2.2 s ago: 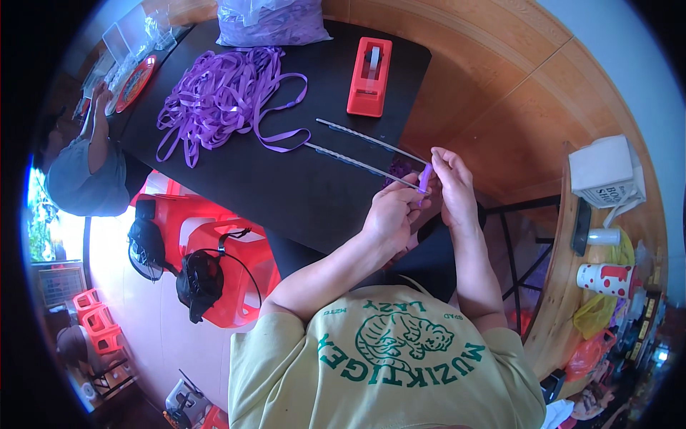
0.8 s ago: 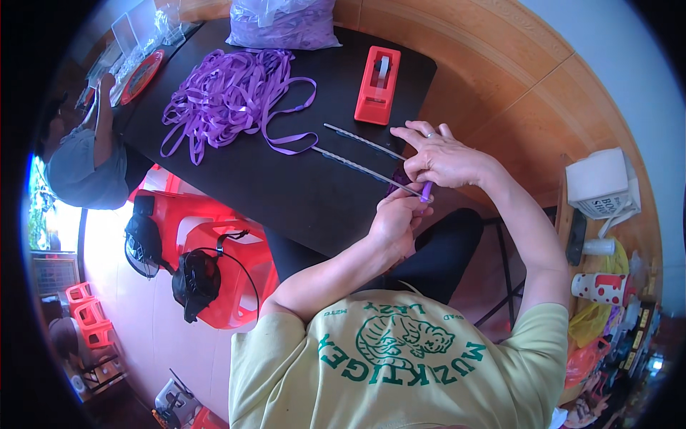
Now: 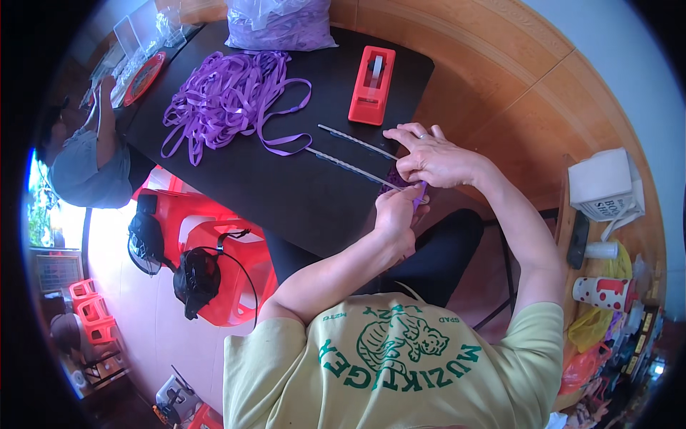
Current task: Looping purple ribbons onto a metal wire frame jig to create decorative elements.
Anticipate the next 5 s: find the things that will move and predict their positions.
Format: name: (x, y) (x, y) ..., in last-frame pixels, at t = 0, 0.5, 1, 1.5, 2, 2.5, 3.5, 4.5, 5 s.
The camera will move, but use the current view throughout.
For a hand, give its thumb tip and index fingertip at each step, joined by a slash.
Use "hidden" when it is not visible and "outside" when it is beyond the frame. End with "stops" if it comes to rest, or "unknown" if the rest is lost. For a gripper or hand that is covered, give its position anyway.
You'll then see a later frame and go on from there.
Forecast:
right hand: (414, 178)/(419, 178) (415, 177)/(420, 178) (426, 181)/(430, 183) (428, 186)/(428, 185) (438, 188)/(431, 186) (430, 183)/(423, 180) (431, 180)/(429, 183) (426, 182)/(425, 187) (432, 187)/(430, 187)

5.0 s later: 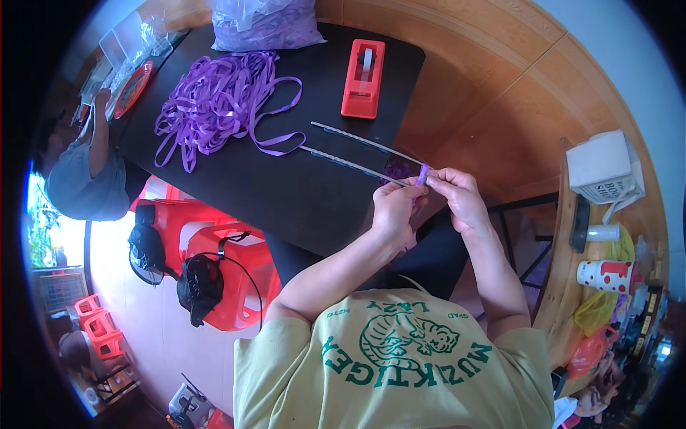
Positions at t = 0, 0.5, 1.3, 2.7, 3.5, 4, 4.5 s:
purple ribbon: (422, 176) (419, 178) (420, 178) (418, 183) (461, 177) hidden hidden
purple ribbon: (269, 118) (269, 118) (269, 118) (269, 118) (269, 118) (286, 109) (307, 140)
left hand: (422, 187)/(422, 182) (416, 187)/(419, 182) (416, 187)/(419, 182) (411, 209)/(408, 196) (423, 267)/(436, 259) (281, 123)/(281, 115) (344, 172)/(343, 168)
right hand: (430, 179)/(428, 178) (430, 173)/(430, 184) (426, 181)/(423, 184) (427, 171)/(416, 174) (463, 169)/(468, 165) (438, 172)/(436, 171) (472, 200)/(475, 184)

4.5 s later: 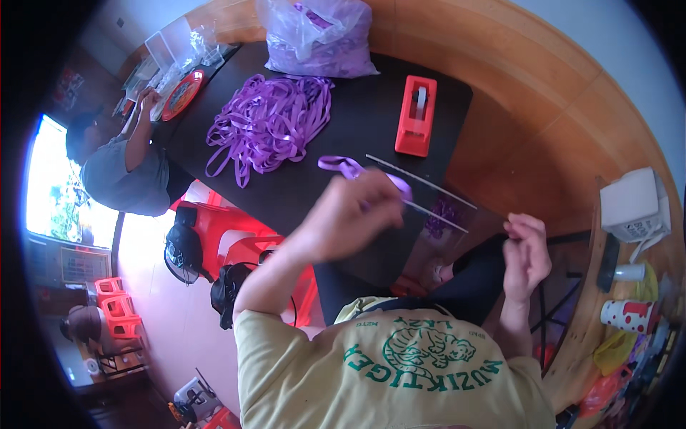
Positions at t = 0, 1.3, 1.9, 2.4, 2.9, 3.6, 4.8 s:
purple ribbon: (359, 174) (473, 245) (457, 212) (456, 213) (458, 218) (456, 218) (451, 233)
left hand: (396, 210)/(394, 206) (472, 240)/(474, 243) (454, 225)/(455, 219) (454, 228)/(455, 216) (454, 232)/(457, 231) (453, 232)/(456, 234) (445, 263)/(449, 269)
right hand: (509, 241)/(514, 226) (484, 217)/(482, 212) (469, 205)/(468, 202) (456, 233)/(456, 231) (455, 244)/(453, 245) (455, 256)/(452, 250) (450, 258)/(453, 242)

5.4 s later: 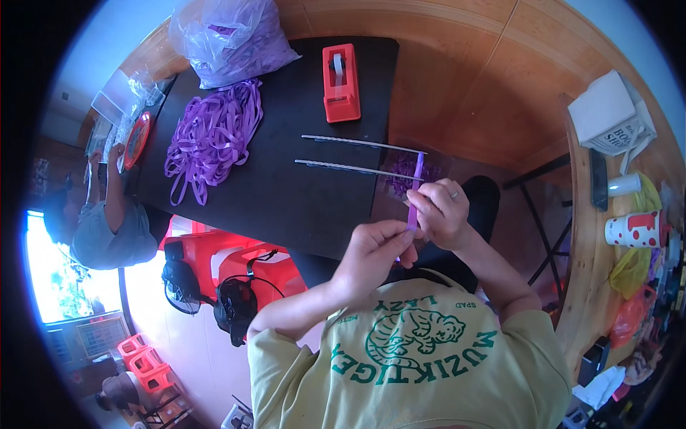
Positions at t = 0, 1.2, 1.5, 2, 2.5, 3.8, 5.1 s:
purple ribbon: (415, 191) (417, 160) (417, 169) (415, 173) stops
left hand: (410, 232)/(422, 236) (409, 189)/(409, 176) (414, 165)/(414, 149) (414, 165)/(421, 162) (415, 166)/(421, 161) (416, 166)/(421, 163) (411, 191)/(418, 191)
right hand: (416, 205)/(414, 194) (421, 143)/(417, 150) (421, 156)/(419, 162) (427, 185)/(422, 186) (411, 190)/(417, 175) (411, 227)/(409, 224) (441, 209)/(445, 196)

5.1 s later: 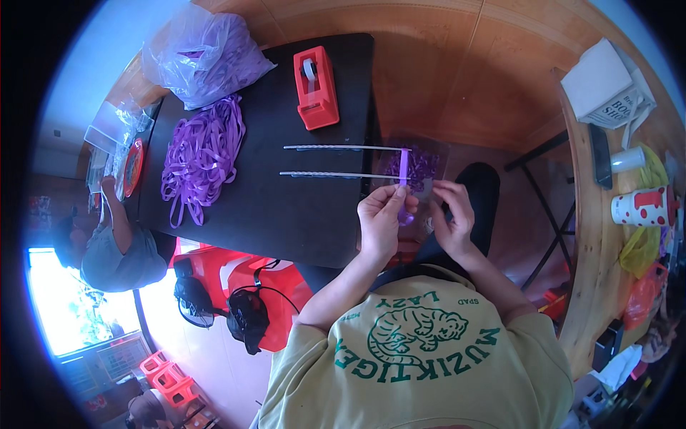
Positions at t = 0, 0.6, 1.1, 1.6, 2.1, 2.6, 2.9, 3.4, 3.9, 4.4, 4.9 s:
purple ribbon: (403, 175) (404, 169) (404, 166) (404, 152) (408, 155) (407, 165) stops
left hand: (401, 190)/(408, 188) (401, 198)/(407, 200) (399, 134)/(398, 145) (433, 230)/(441, 226) (404, 170)/(395, 148) (405, 156)/(408, 148) stops
right hand: (434, 205)/(436, 191) (410, 196)/(404, 181) (401, 164)/(403, 162) (400, 132)/(407, 138) (403, 135)/(409, 138) (410, 146)/(407, 147) (434, 166)/(436, 160) (420, 171)/(420, 163) (431, 174)/(428, 166) (421, 184)/(418, 176) (425, 208)/(425, 203)

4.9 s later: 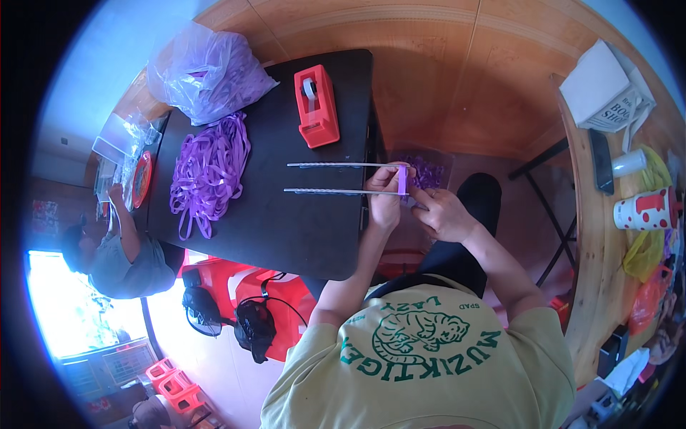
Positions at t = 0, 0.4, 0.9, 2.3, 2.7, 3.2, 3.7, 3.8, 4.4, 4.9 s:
piece of clear tape: hidden hidden hidden hidden hidden (313, 121) (328, 135) (330, 134) (382, 139) (407, 177)
left hand: (401, 171)/(405, 165) (402, 187)/(407, 179) (400, 195)/(405, 189) (404, 188)/(408, 196) (404, 187)/(412, 196) (402, 188)/(414, 190) (401, 192)/(411, 190) (399, 190)/(409, 189) (388, 180)/(402, 198) (381, 177)/(397, 200)
right hand: (425, 221)/(425, 216) (416, 237)/(410, 230) (429, 218)/(426, 211) (344, 104)/(344, 108) (313, 109)/(321, 113) (314, 124)/(319, 125) (326, 136)/(328, 137) (330, 134)/(332, 137) (383, 131)/(387, 136) (410, 175)/(415, 181)

